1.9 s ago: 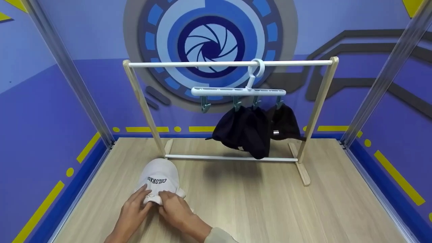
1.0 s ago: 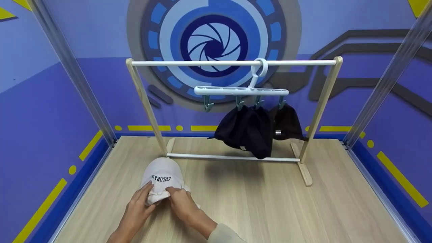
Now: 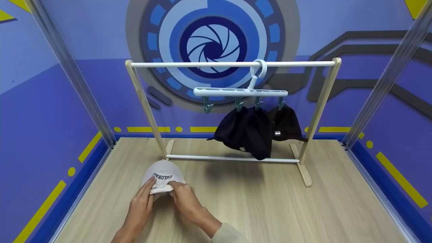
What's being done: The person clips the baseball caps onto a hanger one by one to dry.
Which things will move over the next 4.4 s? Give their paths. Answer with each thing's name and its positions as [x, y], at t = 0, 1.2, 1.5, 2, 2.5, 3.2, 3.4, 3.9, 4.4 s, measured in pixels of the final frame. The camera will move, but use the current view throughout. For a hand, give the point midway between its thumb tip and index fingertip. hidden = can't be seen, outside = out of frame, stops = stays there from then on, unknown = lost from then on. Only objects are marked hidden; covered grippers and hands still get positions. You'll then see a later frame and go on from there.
white baseball cap: [163, 178] [176, 172] [183, 168] [191, 166] [197, 166] [202, 161] [204, 160] [207, 161] [209, 152]
left hand: [157, 187] [171, 166] [178, 162] [184, 159] [189, 159] [196, 150] [197, 149] [200, 145] [203, 140]
right hand: [172, 189] [188, 165] [195, 160] [203, 155] [208, 153] [215, 150] [216, 151] [216, 151] [219, 142]

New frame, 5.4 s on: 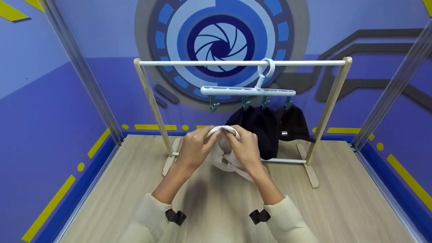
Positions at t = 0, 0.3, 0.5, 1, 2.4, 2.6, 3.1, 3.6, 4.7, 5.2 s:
white baseball cap: [223, 150] [222, 148] [220, 147] [220, 145] [218, 143] [217, 143] [218, 143] [216, 144] [219, 145] [219, 145]
left hand: [220, 134] [219, 131] [218, 129] [218, 126] [217, 124] [216, 124] [218, 118] [219, 103] [223, 112] [223, 112]

